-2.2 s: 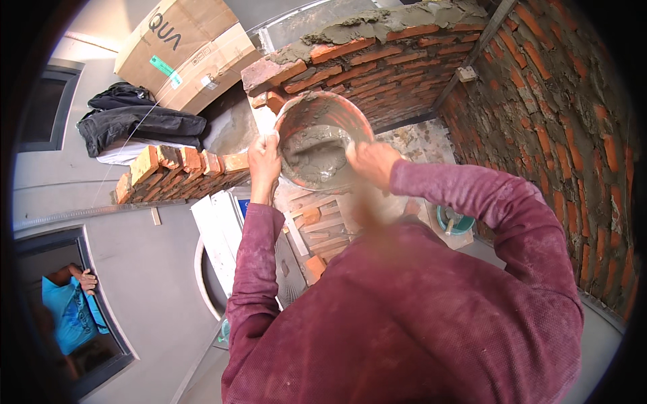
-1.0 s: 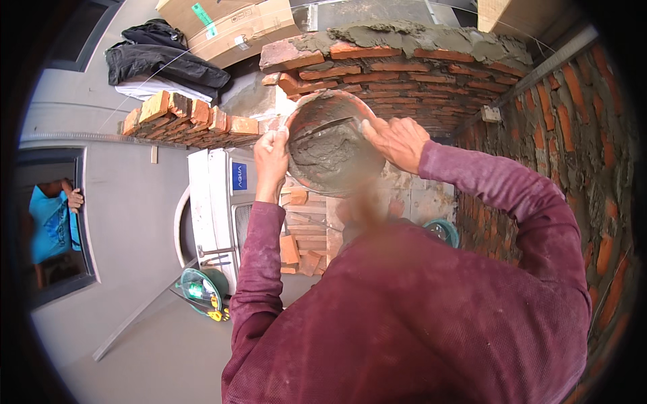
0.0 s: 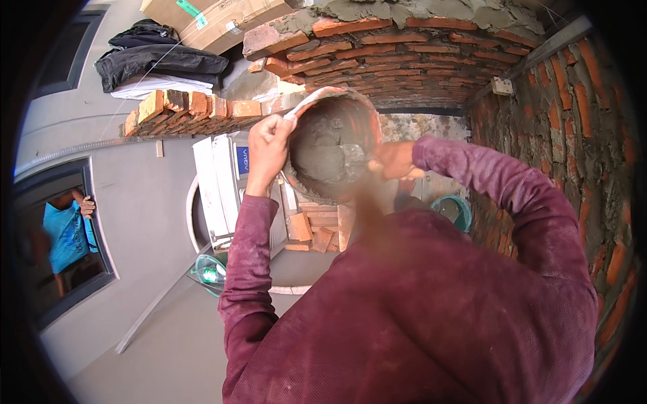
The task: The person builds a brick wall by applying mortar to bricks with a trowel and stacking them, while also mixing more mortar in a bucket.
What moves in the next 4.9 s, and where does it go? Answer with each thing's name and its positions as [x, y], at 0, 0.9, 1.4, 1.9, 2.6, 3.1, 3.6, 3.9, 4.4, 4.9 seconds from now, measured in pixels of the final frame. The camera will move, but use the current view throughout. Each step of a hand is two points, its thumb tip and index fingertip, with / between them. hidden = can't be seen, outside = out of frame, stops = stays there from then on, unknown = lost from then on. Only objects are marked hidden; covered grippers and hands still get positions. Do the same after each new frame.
orange mortar bucket: [332, 144] [327, 129] [332, 139] [336, 122] [337, 139] [327, 124] [328, 122] [337, 127] [332, 128] [295, 97]
metal trowel with wooden handle: [349, 162] [338, 106] [355, 143] [346, 89] [348, 97] [334, 128] [358, 115] [368, 127] [351, 147] [312, 92]
left hand: [291, 119]/[282, 140] [283, 117]/[279, 136] [282, 127]/[278, 148] [284, 115]/[286, 130] [298, 116]/[291, 135] [266, 124]/[273, 142] [280, 115]/[277, 133] [301, 96]/[290, 115] [281, 132]/[285, 148] [248, 116]/[257, 124]
right hand: [386, 174]/[385, 171] [375, 117]/[377, 109] [388, 158]/[394, 146] [386, 107]/[385, 92] [381, 120]/[384, 111] [381, 151]/[371, 135] [381, 125]/[388, 118] [390, 122]/[393, 116] [382, 170]/[389, 165] [360, 105]/[363, 101]

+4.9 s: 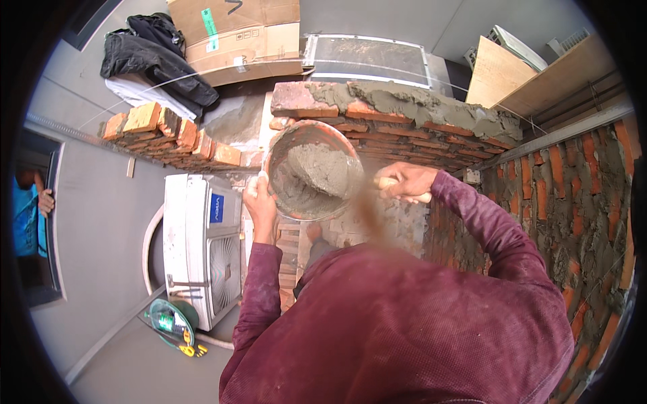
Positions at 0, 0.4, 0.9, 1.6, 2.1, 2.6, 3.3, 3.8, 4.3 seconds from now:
orange mortar bucket: [312, 171] [302, 175] [307, 177] [310, 181] [351, 181] [413, 206] [376, 179] [343, 169] [360, 173]
metal trowel with wooden handle: [339, 174] [356, 91] [351, 116] [337, 161] [354, 162] [412, 193] [386, 186] [388, 92] [379, 100]
left hand: [261, 176]/[268, 187] [260, 172]/[263, 184] [270, 167]/[269, 183] [275, 156]/[265, 171] [315, 142]/[300, 159] [414, 171]/[395, 174] [333, 156]/[329, 172] [304, 158]/[306, 167] [330, 155]/[322, 168]
right hand: [382, 197]/[381, 192] [388, 112]/[390, 103] [371, 152]/[381, 149] [379, 190]/[380, 179] [393, 199]/[395, 187] [417, 221]/[419, 216] [427, 223]/[423, 221] [423, 116]/[421, 99] [402, 130]/[413, 133]

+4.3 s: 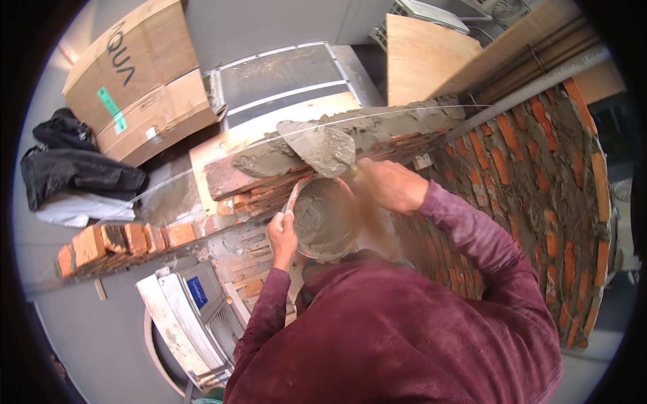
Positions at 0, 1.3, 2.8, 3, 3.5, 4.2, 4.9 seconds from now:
orange mortar bucket: [323, 217] [333, 220] [380, 208] [394, 207] [398, 208] [414, 216] [404, 201]
metal trowel with wooden handle: [326, 150] [382, 120] [380, 202] [399, 197] [395, 210] [404, 209] [393, 223]
left hand: [287, 212]/[285, 227] [300, 207]/[294, 221] [353, 178]/[348, 193] [372, 173]/[360, 187] [384, 175]/[365, 187] [422, 185]/[404, 187] [379, 189]/[367, 204]
right hand: [362, 179]/[372, 173] [401, 127]/[397, 117] [408, 224]/[405, 208] [421, 220]/[418, 203] [423, 237]/[420, 221] [415, 235]/[413, 225] [422, 249]/[408, 243]

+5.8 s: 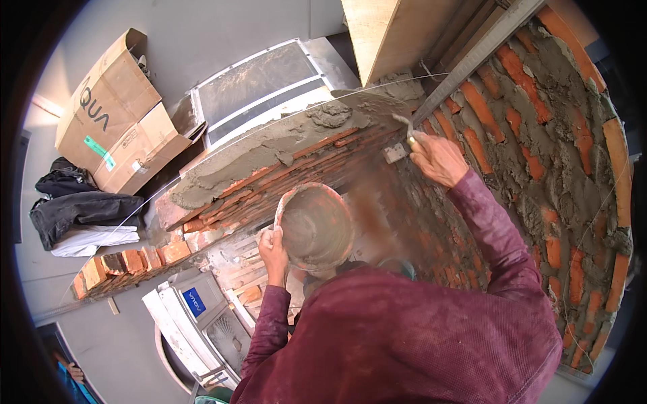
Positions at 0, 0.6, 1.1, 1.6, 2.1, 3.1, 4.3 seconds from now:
orange mortar bucket: [314, 226] [312, 233] [296, 236] [277, 252] [284, 249] [281, 275] [288, 277]
metal trowel with wooden handle: [398, 119] [374, 126] [336, 147] [410, 115] [312, 105] [280, 251] [405, 126]
left hand: [277, 227]/[279, 242] [279, 226]/[278, 241] [263, 232]/[263, 245] [248, 255]/[249, 268] [259, 258]/[260, 267] [243, 282]/[250, 285] [273, 300]/[275, 295]
right hand: [415, 148]/[413, 137] [399, 141]/[401, 156] [365, 179]/[372, 178] [430, 152]/[434, 144] [346, 119]/[348, 112] [329, 247]/[310, 239] [406, 155]/[409, 150]

